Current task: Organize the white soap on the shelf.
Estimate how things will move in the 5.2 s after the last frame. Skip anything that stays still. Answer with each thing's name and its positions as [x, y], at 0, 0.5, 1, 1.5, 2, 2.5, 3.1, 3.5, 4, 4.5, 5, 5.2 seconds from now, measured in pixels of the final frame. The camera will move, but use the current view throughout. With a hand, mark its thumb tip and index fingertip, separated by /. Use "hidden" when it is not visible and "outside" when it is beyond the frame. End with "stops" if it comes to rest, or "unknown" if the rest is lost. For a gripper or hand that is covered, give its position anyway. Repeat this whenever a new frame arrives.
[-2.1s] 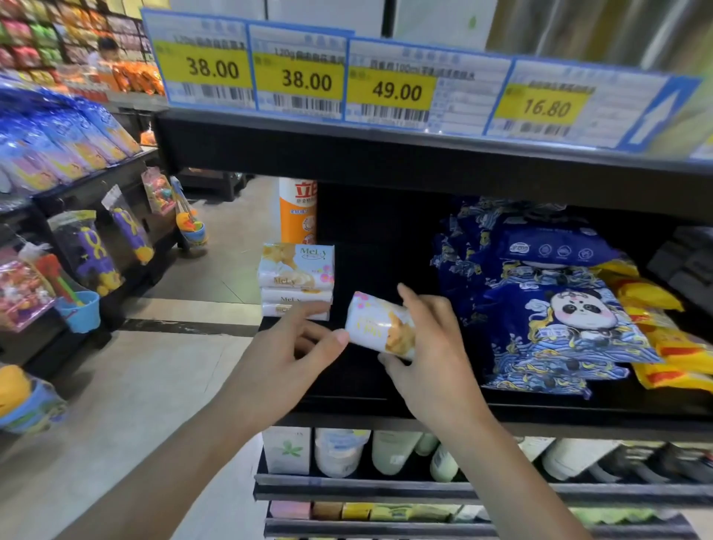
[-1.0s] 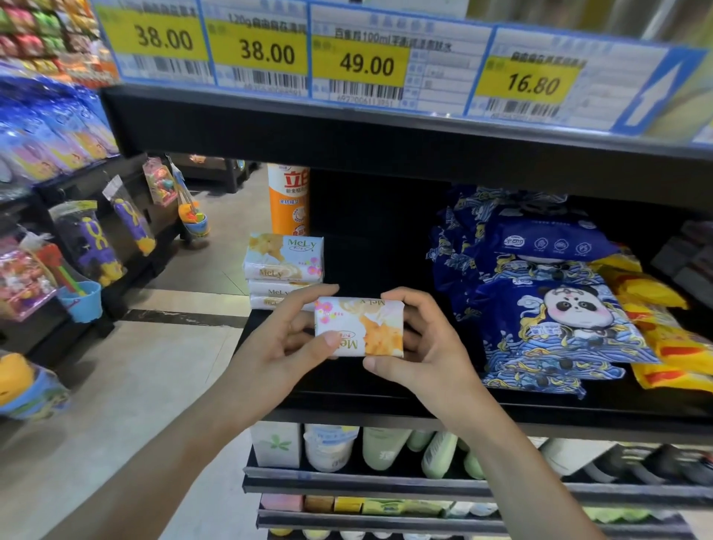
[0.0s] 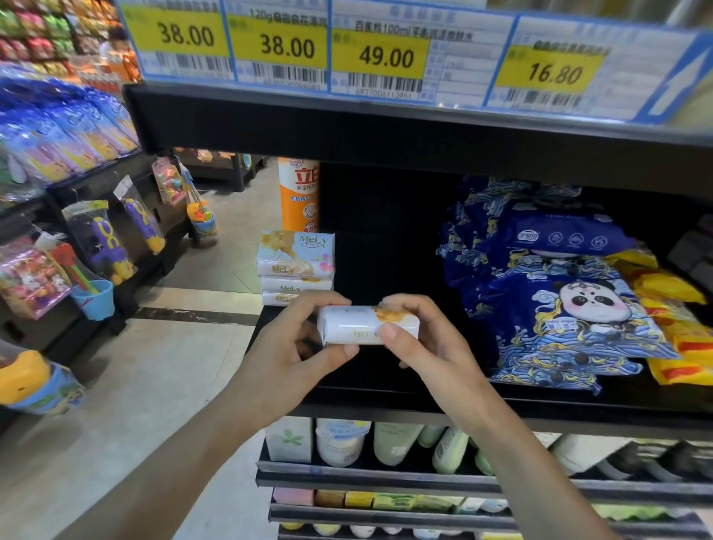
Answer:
white MeLy soap bar: [368, 325] [369, 322] [377, 323] [368, 333] [367, 326] [371, 323] [364, 331] [375, 262] [355, 227] [356, 226] [349, 216] [349, 216]
white MeLy soap bar: [296, 254] [296, 254] [296, 254] [296, 254] [296, 254] [296, 254] [296, 254] [296, 254] [300, 253] [297, 250] [277, 266] [272, 271]
white MeLy soap bar: [295, 284] [295, 284] [295, 284] [295, 284] [295, 284] [295, 284] [295, 284] [295, 284] [295, 284] [295, 284] [302, 276] [303, 266]
left hand: [353, 349]/[346, 304] [355, 338]/[353, 310] [364, 364]/[344, 282] [356, 371]/[355, 305] [360, 350]/[354, 303] [357, 341]/[348, 303] [339, 314]/[349, 307] [300, 287]/[308, 249] [292, 277]/[300, 234] [283, 271]/[287, 231] [260, 292]/[259, 247] [257, 301]/[255, 257]
right hand: [388, 331]/[382, 308] [387, 341]/[384, 307] [398, 322]/[392, 299] [395, 317]/[381, 304] [388, 335]/[389, 286] [390, 332]/[389, 313] [367, 366]/[368, 299] [382, 290]/[387, 249] [380, 238]/[373, 216] [375, 251]/[365, 210] [284, 290]/[286, 249] [272, 296]/[285, 256]

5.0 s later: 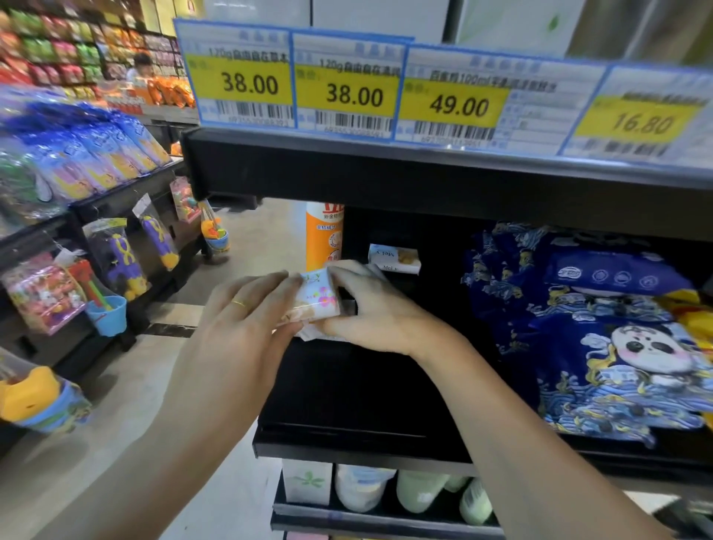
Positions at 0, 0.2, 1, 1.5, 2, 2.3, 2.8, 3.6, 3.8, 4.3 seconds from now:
white MeLy soap bar: [304, 298] [300, 303] [373, 314] [392, 296] [400, 283] [402, 282] [393, 284] stops
white MeLy soap bar: [332, 311] [333, 301] [403, 249] [393, 251] [391, 250] [393, 243] stops
white MeLy soap bar: [314, 333] [314, 333] [314, 333] [314, 333] [314, 333] [314, 333] [319, 318] [388, 265] [388, 262] [377, 273]
left hand: [288, 327]/[288, 280] [285, 337]/[283, 290] [355, 341]/[363, 295] [395, 298]/[401, 275] [400, 293]/[409, 266] [392, 299]/[404, 256] [350, 395]/[359, 377] [347, 390]/[357, 371] [346, 388]/[356, 369] [350, 386]/[358, 364]
right hand: [311, 324]/[313, 280] [299, 330]/[312, 287] [407, 264]/[400, 236] [392, 265]/[396, 276] [400, 251]/[402, 261] [403, 245]/[398, 253] [312, 333]/[309, 310] [408, 284]/[395, 256] [416, 284]/[395, 252] [404, 307]/[380, 252]

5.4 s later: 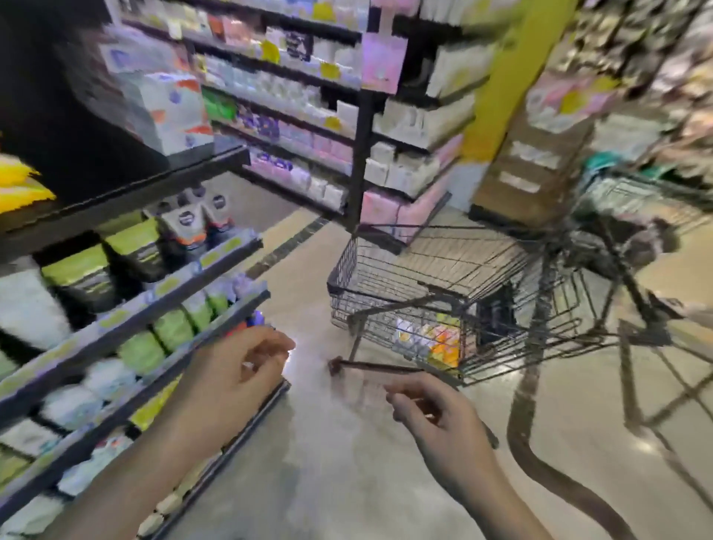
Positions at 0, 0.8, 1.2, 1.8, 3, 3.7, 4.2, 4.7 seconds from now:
black wire shopping cart: [462, 301] [462, 301] [462, 301] [462, 301] [421, 276] [418, 264] [414, 255] [424, 250]
left hand: [279, 361]/[294, 356] [410, 254]/[415, 255] [415, 277]/[421, 275] [413, 291]/[417, 290] [418, 291]/[406, 307] [397, 283]/[386, 290] [395, 271]/[381, 276] [392, 248]/[392, 253]
right hand: [392, 399]/[382, 389] [471, 286]/[468, 280] [458, 293]/[452, 289] [441, 311]/[442, 309] [414, 335]/[431, 330] [394, 307]/[394, 313] [393, 301]/[396, 305] [409, 266]/[408, 270]

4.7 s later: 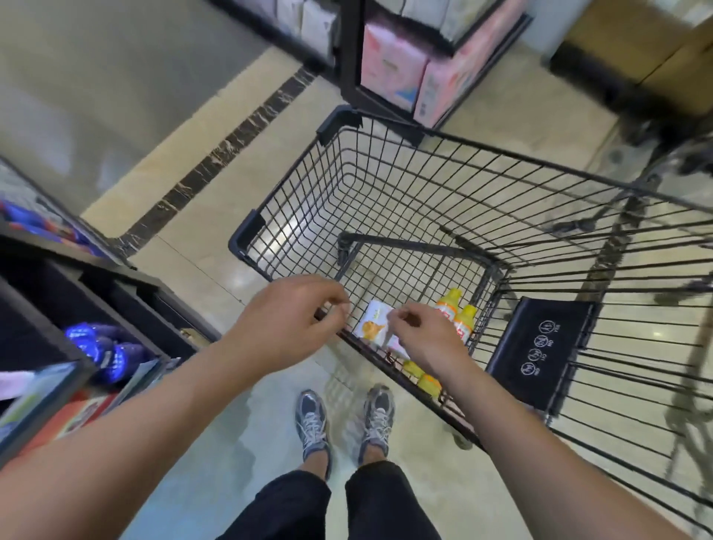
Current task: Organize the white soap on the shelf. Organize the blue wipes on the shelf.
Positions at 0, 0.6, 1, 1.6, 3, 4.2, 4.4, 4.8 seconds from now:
left hand: [346, 301]/[347, 304] outside unknown
right hand: [392, 313]/[388, 321] outside unknown

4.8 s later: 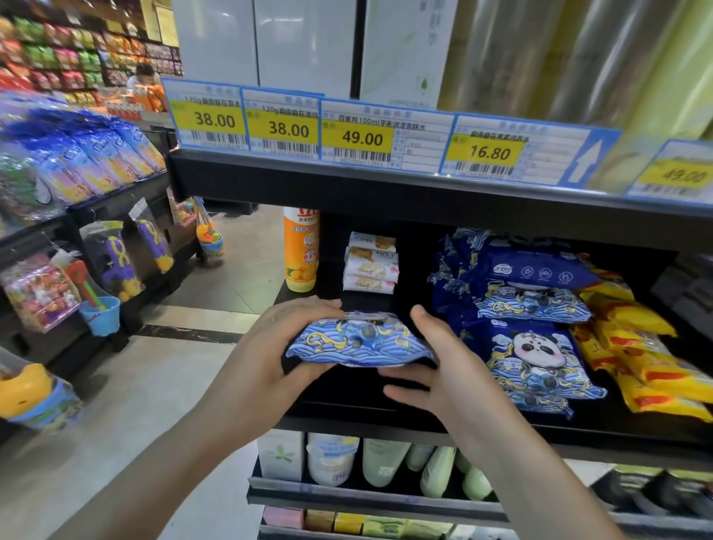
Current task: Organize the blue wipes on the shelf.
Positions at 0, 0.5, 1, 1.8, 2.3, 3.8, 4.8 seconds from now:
blue panda wipes pack: [359, 340] [347, 328] [353, 338] [362, 344] [352, 339] [298, 291] [295, 304]
left hand: [330, 360]/[343, 313] [327, 345]/[326, 316] [326, 339]/[329, 319] [337, 373]/[347, 297] [331, 363]/[332, 307] [320, 394]/[330, 368] [387, 377]/[389, 370]
right hand: [405, 316]/[395, 313] [384, 372]/[379, 295] [376, 345]/[377, 319] [392, 323]/[393, 320] [405, 311]/[388, 308] [299, 316]/[303, 271] [382, 328]/[372, 306]

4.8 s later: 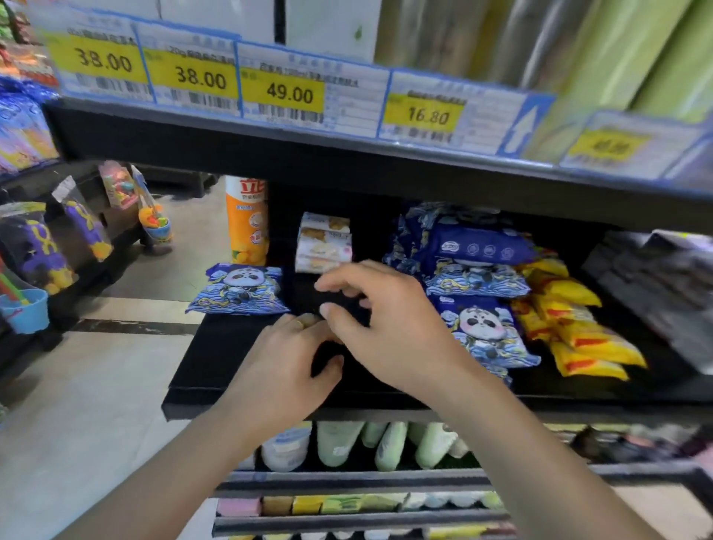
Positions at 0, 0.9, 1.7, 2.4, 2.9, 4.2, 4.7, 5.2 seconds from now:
blue panda wipes pack: [481, 331] [465, 330] [336, 339] [320, 333] [314, 337] [314, 336] [322, 336] [322, 342]
left hand: [336, 359]/[341, 351] [353, 336]/[369, 344] [325, 336]/[319, 319] [226, 336]/[251, 272] [292, 365]/[317, 303] [297, 342]/[290, 300] [252, 348]/[292, 293] [306, 367]/[307, 305]
right hand: [329, 308]/[318, 285] [474, 356]/[463, 318] [358, 380]/[383, 290] [337, 373]/[358, 297] [348, 360]/[349, 298] [330, 338]/[330, 317] [344, 316]/[342, 324] [351, 305]/[346, 327]

